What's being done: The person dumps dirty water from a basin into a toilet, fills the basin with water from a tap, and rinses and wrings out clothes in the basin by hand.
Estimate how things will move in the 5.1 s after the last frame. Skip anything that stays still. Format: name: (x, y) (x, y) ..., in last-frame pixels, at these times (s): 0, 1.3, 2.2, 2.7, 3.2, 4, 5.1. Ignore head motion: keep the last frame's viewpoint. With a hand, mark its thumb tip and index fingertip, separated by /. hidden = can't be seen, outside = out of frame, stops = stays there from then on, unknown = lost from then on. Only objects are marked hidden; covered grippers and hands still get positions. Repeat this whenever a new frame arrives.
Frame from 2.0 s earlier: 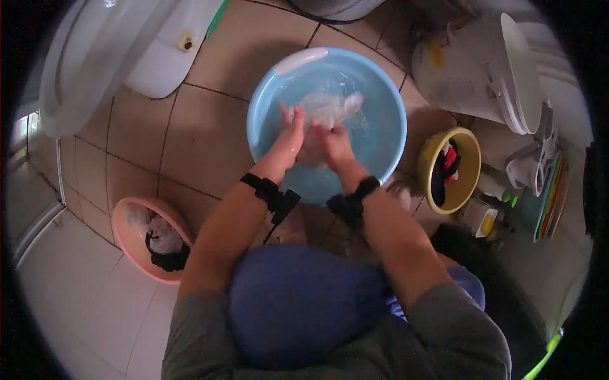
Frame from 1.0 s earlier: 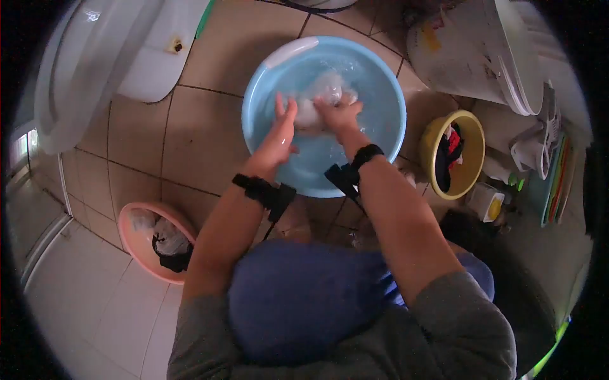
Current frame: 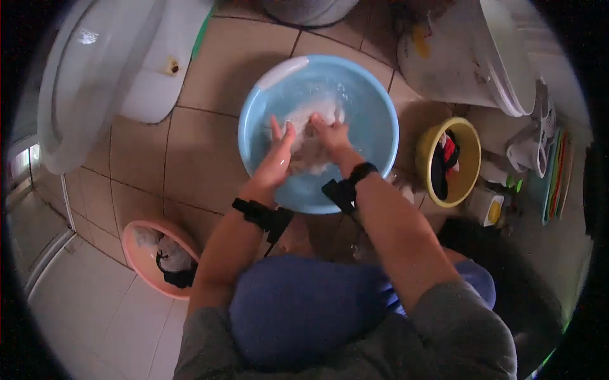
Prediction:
white cloth: (310, 135) (277, 133) (286, 130) (318, 133) (294, 144) (307, 140) (302, 140)
left hand: (288, 124)/(281, 123) (266, 112)/(293, 116) (270, 96)/(293, 103) (323, 148)/(302, 121) (298, 127)/(293, 110) (285, 110)/(281, 112) (275, 108)/(291, 117)
right hand: (317, 112)/(324, 109) (271, 158)/(280, 140) (269, 147)/(275, 142) (328, 103)/(341, 97) (267, 160)/(276, 141) (310, 125)/(309, 123) (291, 151)/(291, 136)

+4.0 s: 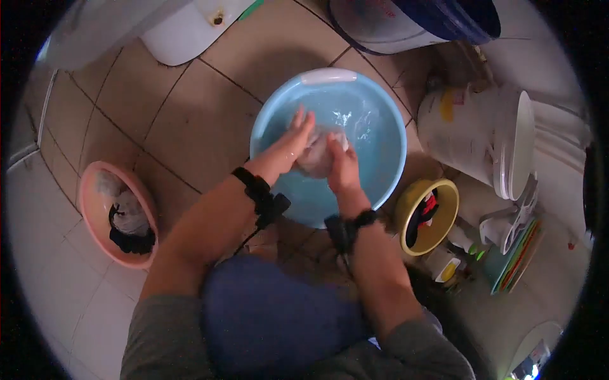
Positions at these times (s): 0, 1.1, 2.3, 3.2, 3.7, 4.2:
white cloth: (320, 150) (318, 149) (323, 130) (329, 139) (330, 141) (314, 131)
left hand: (315, 113)/(303, 112) (304, 106)/(310, 121) (293, 141)/(297, 128) (333, 115)/(344, 131) (328, 150)/(324, 128) (305, 98)/(321, 113)
right hand: (331, 137)/(327, 134) (312, 156)/(314, 140) (331, 143)/(341, 136) (307, 156)/(320, 139) (343, 130)/(355, 126) (309, 141)/(314, 126)

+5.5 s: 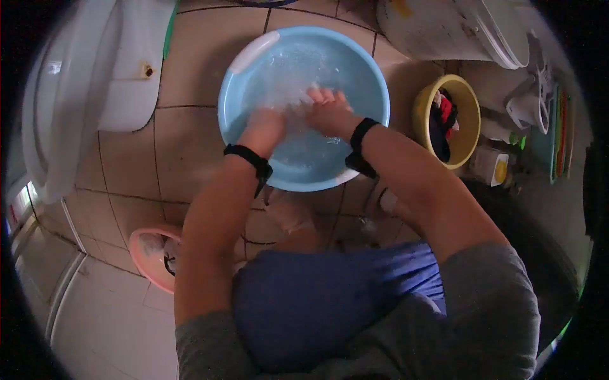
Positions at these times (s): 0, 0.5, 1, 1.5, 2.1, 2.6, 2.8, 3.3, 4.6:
white cloth: (293, 97) (287, 108) (308, 84) (312, 122) (314, 107) (297, 91) (296, 105) (287, 114) hidden
left hand: (280, 123)/(281, 116) (328, 125)/(315, 76) (270, 79)/(258, 50) (291, 111)/(281, 51) (321, 86)/(306, 63) (308, 89)/(288, 70) (326, 112)/(306, 84) (288, 122)/(251, 106) (318, 139)/(317, 138)
right hand: (311, 116)/(310, 97) (313, 98)/(289, 78) (364, 110)/(360, 94) (366, 84)/(302, 87) (307, 135)/(284, 119) (286, 126)/(287, 113) (287, 143)/(281, 122) (307, 104)/(308, 74) (313, 202)/(310, 193)

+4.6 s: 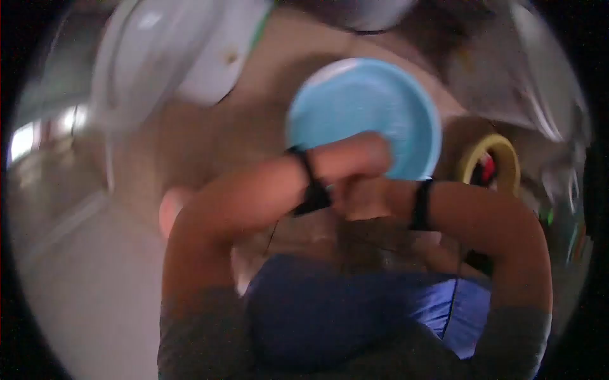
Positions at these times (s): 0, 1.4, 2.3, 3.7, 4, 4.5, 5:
grey sock: hidden (210, 245) (205, 239) (366, 155) (371, 148) (383, 131) (385, 127)
grey sock: hidden hidden hidden hidden (204, 240) (348, 152) (342, 139)
left hand: (368, 164)/(368, 162) (172, 250)/(153, 239) (205, 246)/(198, 236) (233, 226)/(228, 218) (201, 236)/(199, 230) (347, 135)/(346, 135) (327, 152)/(330, 132)
right hand: (349, 215)/(348, 207) (411, 213)/(401, 191) (385, 212)/(377, 195) (381, 156)/(382, 148) (394, 144)/(400, 132) (371, 137)/(375, 125) (350, 145)/(359, 143)

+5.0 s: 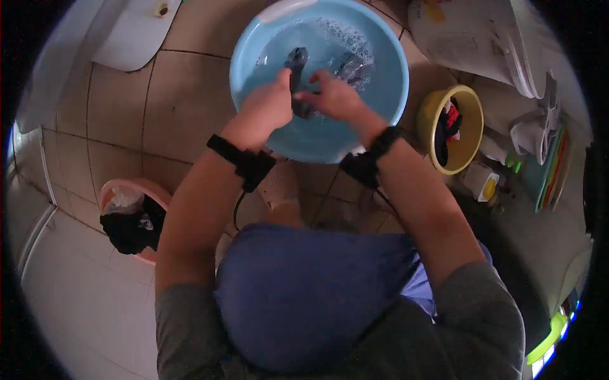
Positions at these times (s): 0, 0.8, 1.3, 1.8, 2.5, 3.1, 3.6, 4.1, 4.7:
grey sock: (351, 68) (319, 54) (306, 75) (309, 88) (283, 54) (308, 70) (321, 86) (308, 76) (314, 76)
grey sock: (299, 84) (318, 67) (314, 80) (310, 92) (307, 83) (304, 75) hidden hidden (313, 82)
left hand: (282, 100)/(285, 76) (320, 83)/(315, 59) (295, 44)/(299, 51) (302, 61)/(300, 65) (281, 44)/(293, 47) (291, 49)/(311, 65) (322, 59)/(314, 60) (296, 71)/(293, 68) (308, 78)/(305, 42)
right hand: (309, 90)/(318, 88) (325, 45)/(321, 34) (316, 57)/(313, 62) (316, 51)/(320, 55) (282, 52)/(287, 54) (311, 57)/(309, 58) (320, 49)/(323, 52) (320, 88)/(311, 81) (315, 74)/(321, 62)

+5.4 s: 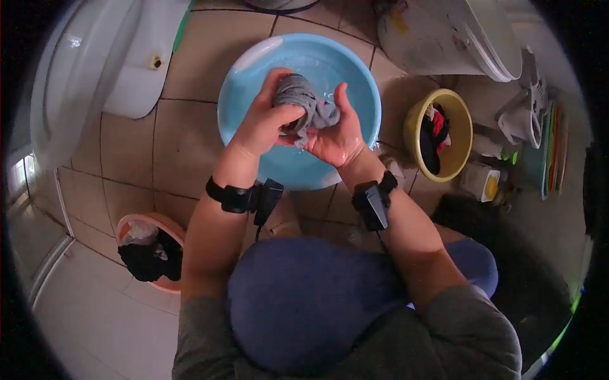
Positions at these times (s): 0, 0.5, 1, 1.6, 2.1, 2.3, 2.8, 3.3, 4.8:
grey sock: (306, 106) (304, 112) (290, 78) (302, 96) (329, 125) (372, 139) (393, 148) (538, 54) hidden
grey sock: (299, 101) (302, 114) (300, 106) (299, 99) (319, 128) (360, 137) (381, 145) (542, 61) hidden
left hand: (296, 106)/(299, 74) (323, 103)/(334, 96) (304, 57)/(307, 73) (287, 62)/(298, 73) (339, 105)/(325, 92) (359, 138)/(351, 120) (382, 141)/(379, 136) (285, 141)/(285, 125) (178, 281)/(178, 278)
right hand: (343, 80)/(290, 88) (287, 147)/(280, 131) (274, 122)/(280, 119) (288, 120)/(293, 105) (336, 134)/(335, 97) (397, 152)/(385, 130) (416, 186)/(410, 156) (545, 73)/(539, 63) (464, 165)/(462, 143)

